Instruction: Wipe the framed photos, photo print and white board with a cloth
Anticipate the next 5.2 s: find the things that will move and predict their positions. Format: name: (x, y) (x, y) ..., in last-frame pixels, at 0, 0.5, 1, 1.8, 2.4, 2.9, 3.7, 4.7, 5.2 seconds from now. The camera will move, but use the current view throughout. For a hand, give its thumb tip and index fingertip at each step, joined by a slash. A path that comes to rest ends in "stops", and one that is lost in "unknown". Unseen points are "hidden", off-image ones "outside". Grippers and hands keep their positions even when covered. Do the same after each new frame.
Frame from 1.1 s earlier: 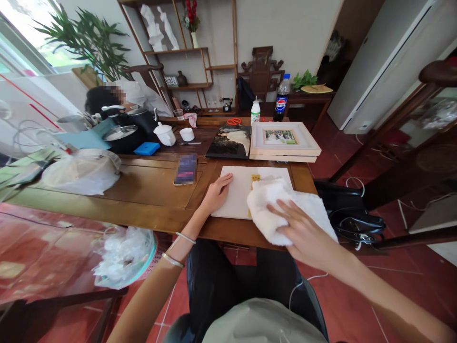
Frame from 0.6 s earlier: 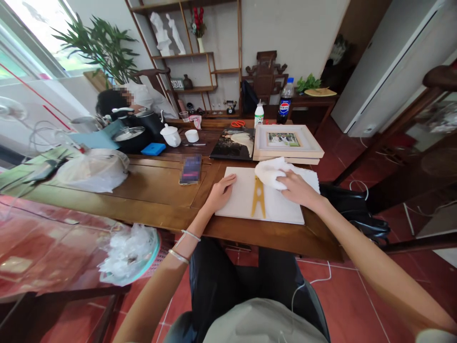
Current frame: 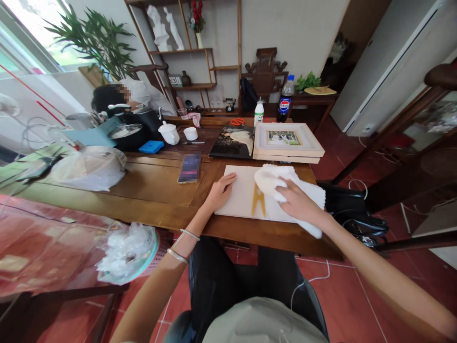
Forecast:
white cloth: (286, 188) (271, 214) (260, 198) (251, 176) (291, 198) (285, 180) (288, 191) (270, 176) (261, 195)
right hand: (284, 201)/(271, 192) (260, 239)/(251, 233) (241, 215)/(235, 207) (237, 170)/(231, 169) (302, 215)/(283, 211) (283, 186)/(272, 178) (278, 192)/(267, 184) (262, 186)/(251, 180) (266, 218)/(249, 211)

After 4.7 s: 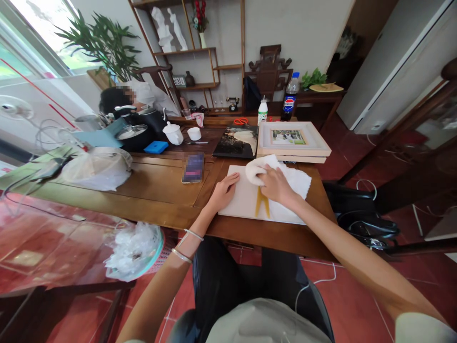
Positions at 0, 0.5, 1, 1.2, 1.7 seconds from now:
white cloth: (275, 176) (266, 196) (265, 198) (268, 204) (256, 175)
right hand: (267, 187)/(255, 180) (271, 219)/(253, 212) (244, 214)/(242, 212) (258, 224)/(249, 222) (243, 173)/(235, 171)

